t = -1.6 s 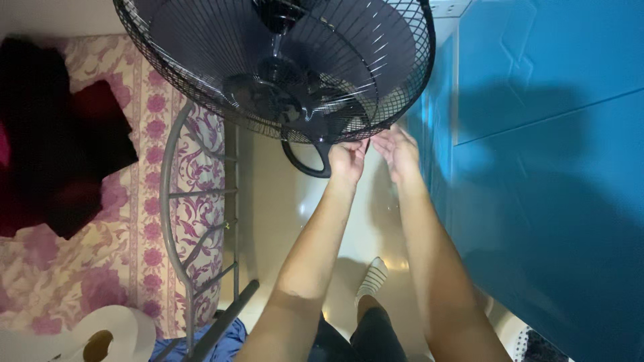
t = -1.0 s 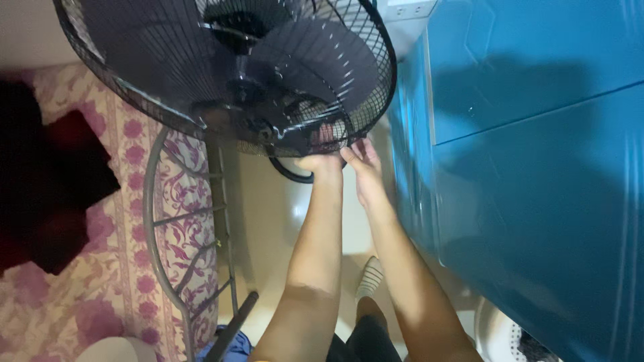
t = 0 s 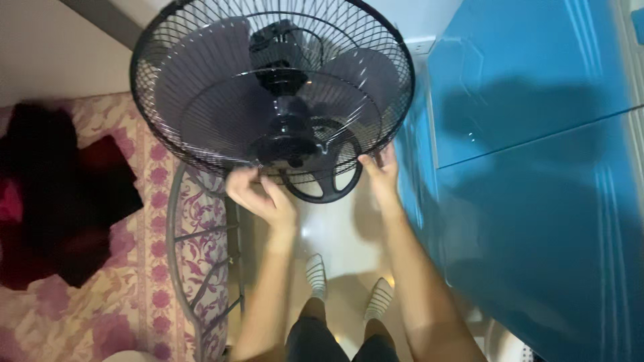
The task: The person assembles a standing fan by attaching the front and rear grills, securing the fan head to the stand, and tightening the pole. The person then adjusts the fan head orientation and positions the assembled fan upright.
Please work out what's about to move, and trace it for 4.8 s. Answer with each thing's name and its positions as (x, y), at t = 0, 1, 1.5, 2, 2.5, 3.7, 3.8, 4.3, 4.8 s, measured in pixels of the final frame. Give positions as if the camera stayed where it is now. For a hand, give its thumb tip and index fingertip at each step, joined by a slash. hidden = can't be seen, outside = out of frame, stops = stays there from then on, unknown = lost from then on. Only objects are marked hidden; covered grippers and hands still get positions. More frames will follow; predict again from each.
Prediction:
black fan head with wire grill: (275, 88) (262, 96) (314, 97) (322, 85) (314, 89) (304, 127) (302, 127) (320, 138) (323, 143)
left hand: (265, 179)/(254, 171) (200, 40)/(168, 11) (292, 195)/(287, 184) (296, 182)/(293, 170) (300, 191)/(295, 172) (163, 125)/(183, 103) (169, 129)/(190, 113) (212, 127)/(235, 121) (187, 167)/(180, 152)
right hand: (359, 157)/(380, 134) (351, 161)/(410, 120) (323, 115)/(349, 17) (354, 71)/outside (336, 83)/outside (352, 162)/(408, 73) (349, 168)/(402, 83) (357, 186)/(420, 134) (444, 108)/(444, 95)

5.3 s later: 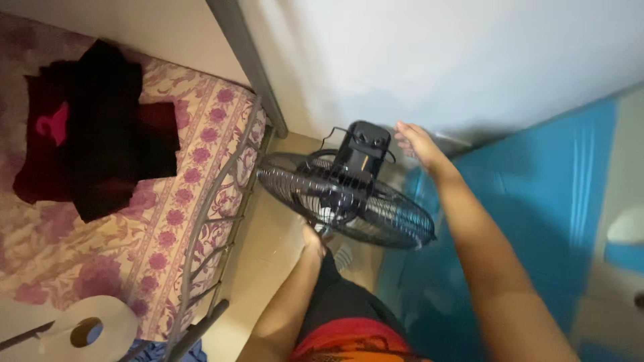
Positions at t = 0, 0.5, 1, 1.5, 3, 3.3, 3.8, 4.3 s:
black fan head with wire grill: (348, 191) (352, 201) (358, 216) (367, 162) (314, 162) (313, 162) (321, 157) (325, 161)
fan stand with round black base and metal pole: (330, 186) (324, 180) (335, 186) (333, 199) (337, 202) (333, 197) stops
left hand: (301, 217)/(313, 214) (303, 220)/(321, 204) (308, 224)/(331, 208) (302, 170)/(329, 154) (261, 165)/(279, 166) (263, 168)/(282, 168) (244, 153)/(249, 145) (289, 127)/(262, 103)
right hand: (401, 124)/(396, 128) (382, 142)/(372, 145) (390, 148)/(381, 152) (442, 67)/(425, 72) (372, 130)/(362, 139) (367, 133)/(355, 144) (356, 125)/(349, 114) (334, 142)/(342, 151)

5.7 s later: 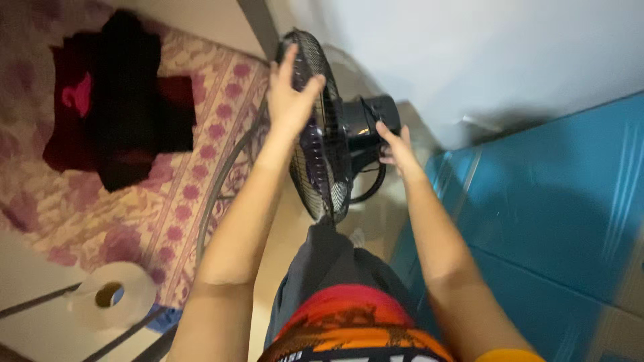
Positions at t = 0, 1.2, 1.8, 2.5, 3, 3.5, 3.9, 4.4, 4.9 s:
black fan head with wire grill: (328, 127) (295, 134) (198, 132) (193, 154) (194, 158) (183, 160) stops
fan stand with round black base and metal pole: (354, 173) (354, 173) (354, 173) (354, 173) (354, 173) (338, 166) (341, 176) (341, 181) (343, 184)
left hand: (322, 79)/(294, 43) (228, 151)/(236, 129) (132, 181)/(141, 176) (192, 148)/(146, 136) (136, 157)/(151, 142) (162, 155)/(116, 163) (217, 167)/(187, 158) (346, 183)/(337, 159) (356, 188)/(356, 164)
right hand: (381, 127)/(403, 127) (368, 139)/(352, 144) (208, 122)/(253, 90) (132, 133)/(150, 94) (145, 163)/(149, 139) (326, 146)/(330, 139) (351, 169)/(348, 159) (350, 179)/(353, 179) (354, 186)/(362, 190)

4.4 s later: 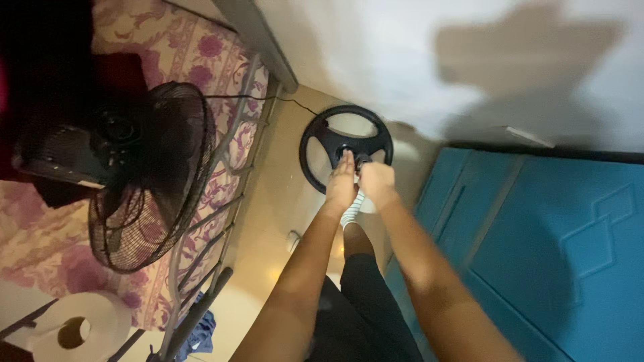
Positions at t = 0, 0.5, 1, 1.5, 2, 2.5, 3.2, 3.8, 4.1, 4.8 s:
fan stand with round black base and metal pole: (348, 153) (351, 157) (350, 156) (352, 151) (349, 151) (351, 149) (348, 155) (350, 151) (353, 148) (360, 123)
left hand: (357, 184)/(348, 153) (370, 194)/(373, 165) (371, 192)/(374, 169) (370, 175)/(369, 153) (367, 175)/(368, 151) (371, 175)/(368, 154) (358, 167)/(355, 157) (366, 169)/(362, 155) (366, 168)/(363, 153) (338, 190)/(333, 177)
right hand: (362, 177)/(365, 176) (367, 193)/(376, 197) (375, 190)/(381, 193) (361, 159)/(374, 156) (373, 176)/(380, 176) (395, 190)/(398, 184) (349, 166)/(354, 166) (359, 167)/(363, 171) (363, 173)/(369, 173) (336, 186)/(341, 176)

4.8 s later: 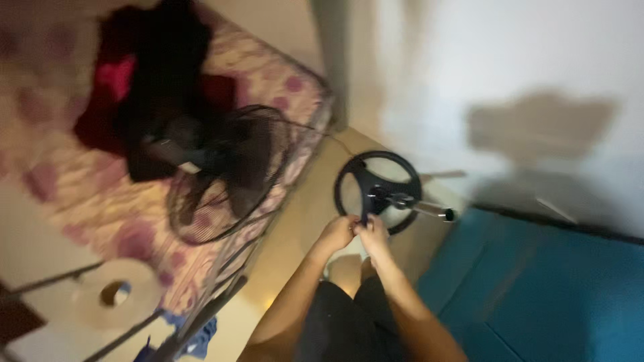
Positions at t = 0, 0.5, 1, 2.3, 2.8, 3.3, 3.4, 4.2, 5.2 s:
black fan head with wire grill: (216, 166) (203, 138) (218, 125) (428, 83) (454, 22) (429, 0) outside (421, 326) outside
fan stand with round black base and metal pole: (382, 194) (382, 194) (382, 194) (382, 194) (382, 194) (374, 185) (374, 180) (313, 283) (310, 319)
left hand: (358, 228)/(356, 216) (268, 250)/(275, 239) (238, 245)/(248, 239) (345, 307)/(262, 250) (316, 267)/(253, 205) (431, 157)/(424, 140) (415, 161)/(407, 152) (346, 345)/(335, 321) outside
right hand: (357, 224)/(363, 218) (183, 105)/(182, 83) (221, 89)/(225, 83) (470, 162)/(492, 144) (474, 143)/(492, 124) (439, 130)/(446, 128) (448, 131)/(448, 120) outside outside

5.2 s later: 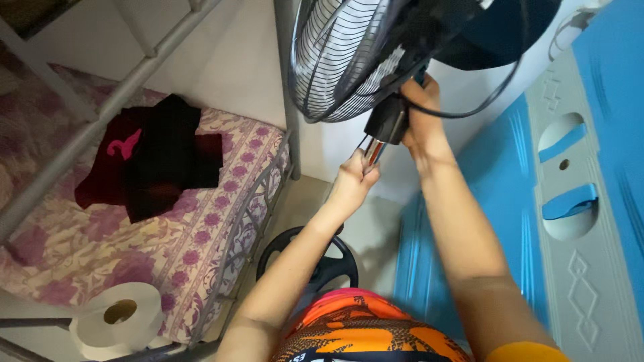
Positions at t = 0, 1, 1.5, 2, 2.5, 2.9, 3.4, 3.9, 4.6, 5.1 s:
black fan head with wire grill: (397, 45) (350, 108) (325, 137) (340, 101) (326, 92) (310, 90) (308, 86) (308, 98) (304, 118) (321, 106)
fan stand with round black base and metal pole: (312, 263) (352, 205) (356, 182) (352, 174) (360, 179) (364, 185) (371, 180) (370, 187) (352, 199) (358, 199)
left hand: (378, 167)/(364, 167) (372, 179)/(370, 168) (368, 158)/(364, 148) (360, 157)/(359, 145) unknown
right hand: (400, 82)/(394, 76) (357, 165)/(358, 161) (352, 162)/(354, 158) (352, 151)/(355, 144) (375, 153)/(376, 148) (369, 158)/(369, 154) (364, 161)/(363, 155) (347, 167)/(351, 158) (355, 173)/(357, 167) (367, 176)/(367, 171)

